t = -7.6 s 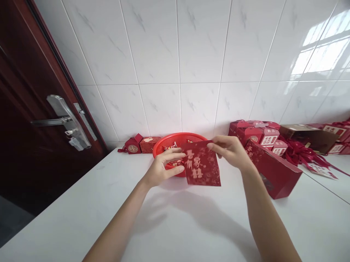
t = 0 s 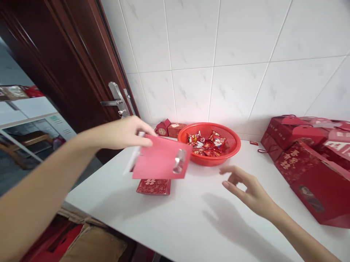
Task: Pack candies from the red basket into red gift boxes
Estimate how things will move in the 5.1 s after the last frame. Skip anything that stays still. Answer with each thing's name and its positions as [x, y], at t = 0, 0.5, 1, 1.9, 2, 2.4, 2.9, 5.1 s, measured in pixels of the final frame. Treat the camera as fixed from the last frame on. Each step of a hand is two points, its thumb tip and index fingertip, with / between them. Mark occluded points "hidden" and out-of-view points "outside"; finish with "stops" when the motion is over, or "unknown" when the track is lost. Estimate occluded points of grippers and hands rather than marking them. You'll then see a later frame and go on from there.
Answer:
plain red gift box with window: hidden [202, 167] [202, 172] [205, 179] stops
red snack packet with cartoon print: hidden hidden hidden hidden hidden [216, 134] [221, 132] [236, 135]
right hand: [223, 182]/[219, 176] [215, 179]/[212, 163] [209, 185]/[209, 168] [205, 155]/[205, 151] [208, 155]/[206, 148] [214, 138]/[215, 131] [223, 126]/[221, 130] [233, 132]/[235, 135]

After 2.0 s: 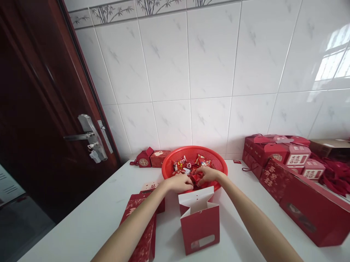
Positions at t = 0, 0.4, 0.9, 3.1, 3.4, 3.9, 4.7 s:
plain red gift box with window: [200, 224] [200, 224] [200, 224] [200, 224] [200, 224] [200, 224] [206, 209]
red snack packet with cartoon print: hidden [203, 159] [207, 158] [221, 160] [222, 160] [216, 161] [222, 175]
small dark red wrapped candies: hidden hidden hidden hidden [200, 166] [195, 161] [206, 182]
left hand: [192, 189]/[194, 192] [196, 194]/[196, 194] [193, 168]/[190, 168] [199, 188]/[202, 185] [204, 176]/[203, 175] [207, 167]/[204, 159] [204, 199]/[207, 186]
right hand: [198, 185]/[195, 176] [202, 165]/[201, 156] [208, 152]/[207, 156] [218, 158]/[221, 160] [218, 157]/[221, 159] [214, 162]/[211, 160] [219, 180]/[222, 181]

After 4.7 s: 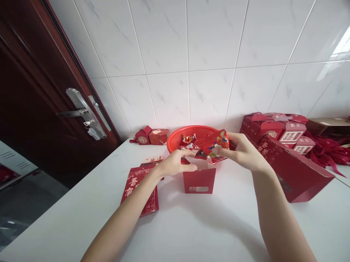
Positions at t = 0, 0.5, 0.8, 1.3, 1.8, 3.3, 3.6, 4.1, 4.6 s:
plain red gift box with window: [199, 177] [200, 175] [200, 174] [202, 185] [199, 173] [198, 177] [198, 178] [200, 178] [195, 174]
red snack packet with cartoon print: [214, 146] [222, 142] [227, 140] [236, 142] [212, 142] hidden hidden hidden hidden
small dark red wrapped candies: [200, 154] [198, 166] [196, 174] hidden hidden hidden hidden hidden hidden
left hand: [197, 168]/[201, 158] [199, 167]/[201, 158] [201, 182]/[205, 164] [201, 198]/[207, 165] [195, 158]/[197, 159] [194, 158]/[199, 154] [194, 158]/[199, 155] [195, 158]/[199, 155] [190, 159]/[193, 154]
right hand: [211, 150]/[214, 151] [219, 143]/[221, 143] [226, 137]/[227, 134] [238, 139]/[235, 136] [216, 140]/[216, 135] [189, 169]/[203, 176] [180, 177]/[197, 178] [189, 197]/[192, 178] [210, 148]/[207, 146]

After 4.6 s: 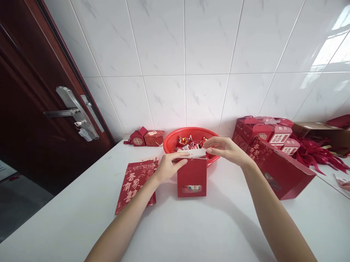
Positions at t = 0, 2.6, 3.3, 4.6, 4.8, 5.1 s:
plain red gift box with window: [192, 175] [283, 155] stops
red floral gift box with gold characters: [136, 185] [136, 185] [136, 194] [191, 184] stops
left hand: [187, 160]/[190, 155] [149, 144]/[148, 143] [154, 165]/[149, 167] [186, 167]/[185, 174] [188, 169]/[182, 177] [186, 150]/[186, 160]
right hand: [206, 150]/[204, 148] [298, 141]/[295, 147] [189, 151]/[188, 153] [197, 169]/[209, 174] [203, 154]/[207, 162] [208, 138]/[207, 142]

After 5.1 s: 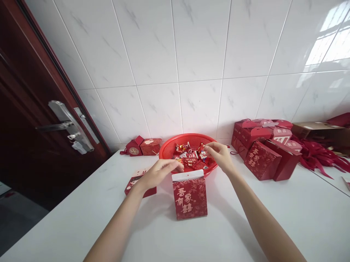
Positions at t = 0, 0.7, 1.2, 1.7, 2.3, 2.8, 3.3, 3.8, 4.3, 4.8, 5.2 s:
handful of red wrapped candies: hidden [203, 151] [203, 151] [203, 150] [201, 153] [204, 153] [206, 150] [208, 149] [207, 147] [206, 146] [209, 146]
left hand: [181, 161]/[182, 172] [185, 166]/[188, 157] [188, 165]/[185, 155] [187, 159]/[185, 158] [197, 160]/[198, 156] [192, 154]/[191, 151] unknown
right hand: [205, 146]/[204, 150] [200, 154]/[200, 153] [201, 152]/[200, 152] [200, 152]/[200, 152] [204, 147]/[204, 147] [204, 148]/[204, 148] [208, 143]/[209, 143] [208, 143]/[209, 143] [208, 143]/[210, 143] [201, 147]/[202, 143] [207, 146]/[210, 147]

